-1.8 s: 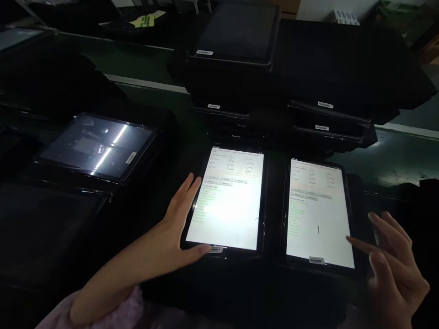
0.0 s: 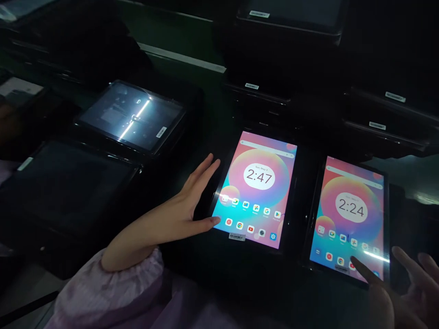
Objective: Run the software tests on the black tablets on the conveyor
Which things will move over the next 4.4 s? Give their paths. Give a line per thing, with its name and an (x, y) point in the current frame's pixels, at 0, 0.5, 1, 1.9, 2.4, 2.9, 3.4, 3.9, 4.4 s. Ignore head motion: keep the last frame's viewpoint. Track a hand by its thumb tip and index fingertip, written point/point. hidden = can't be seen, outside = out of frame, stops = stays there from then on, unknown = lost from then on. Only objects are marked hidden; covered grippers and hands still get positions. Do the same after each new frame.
left hand: (223, 216)/(217, 160) (215, 218)/(214, 160) (217, 211)/(214, 157) (219, 155)/(221, 146) (221, 157)/(224, 148) (219, 160)/(226, 151) (218, 159)/(226, 151) (220, 159)/(227, 151) (216, 166)/(224, 153)

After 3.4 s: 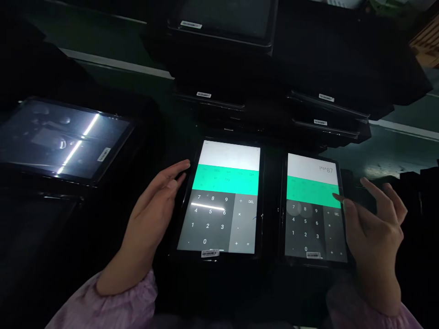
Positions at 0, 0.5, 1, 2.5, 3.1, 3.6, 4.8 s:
left hand: (176, 176)/(184, 166) (177, 176)/(185, 166) (174, 184)/(186, 167) (192, 189)/(187, 161) (186, 183)/(189, 162) (195, 161)/(193, 143) (194, 159)/(199, 138)
right hand: (338, 200)/(330, 197) (335, 200)/(325, 197) (236, 202)/(237, 184) (247, 192)/(242, 185) (242, 194)/(236, 183) (308, 187)/(300, 176) (313, 223)/(301, 217)

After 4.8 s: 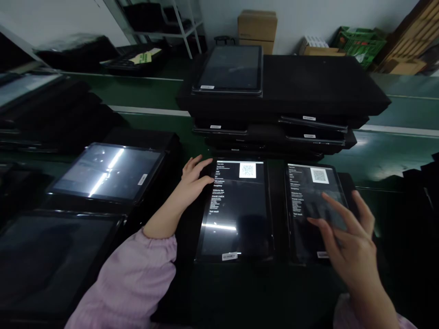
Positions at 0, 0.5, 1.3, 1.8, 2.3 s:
left hand: (211, 177)/(213, 160) (220, 175)/(212, 159) (218, 168)/(217, 158) (215, 167)/(217, 156) (219, 167)/(218, 159)
right hand: (318, 222)/(308, 219) (331, 209)/(322, 201) (327, 201)/(321, 189) (316, 202)/(310, 191) (317, 201)/(309, 189)

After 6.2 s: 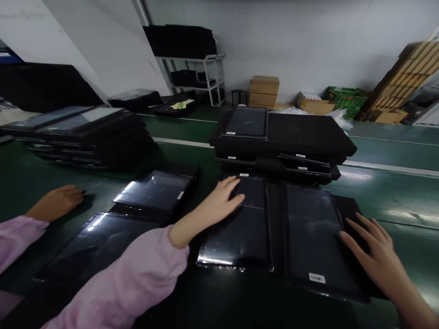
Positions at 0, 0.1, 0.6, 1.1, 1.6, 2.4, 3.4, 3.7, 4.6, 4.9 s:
left hand: (239, 192)/(237, 178) (259, 193)/(253, 175) (264, 182)/(260, 182) (247, 175)/(245, 163) (220, 213)/(213, 197) (226, 208)/(218, 187) (233, 206)/(218, 182) (219, 198)/(211, 183) (217, 198)/(211, 182) (227, 205)/(213, 182)

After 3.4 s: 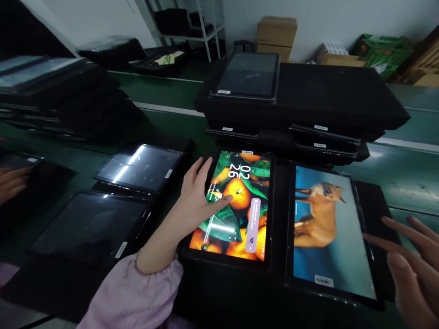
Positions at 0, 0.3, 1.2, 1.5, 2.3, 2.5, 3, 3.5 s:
left hand: (227, 192)/(210, 160) (209, 182)/(201, 162) (207, 182)/(201, 161) (220, 190)/(204, 160) (206, 184)/(200, 161) (218, 188)/(206, 162) (219, 186)/(204, 160) (225, 233)/(210, 181)
right hand: (385, 256)/(364, 242) (337, 241)/(323, 224) (321, 233)/(307, 215) (321, 233)/(306, 215) (329, 236)/(316, 219) (331, 236)/(317, 219) (318, 235)/(306, 218) (358, 272)/(330, 266)

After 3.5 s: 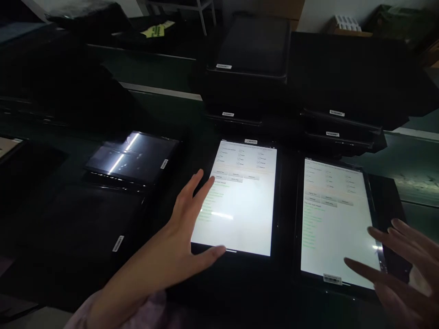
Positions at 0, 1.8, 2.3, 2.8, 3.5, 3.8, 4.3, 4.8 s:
left hand: (227, 229)/(209, 173) (195, 222)/(185, 176) (197, 227)/(183, 176) (202, 227)/(186, 177) unknown
right hand: (368, 269)/(339, 263) (332, 281)/(315, 266) unknown

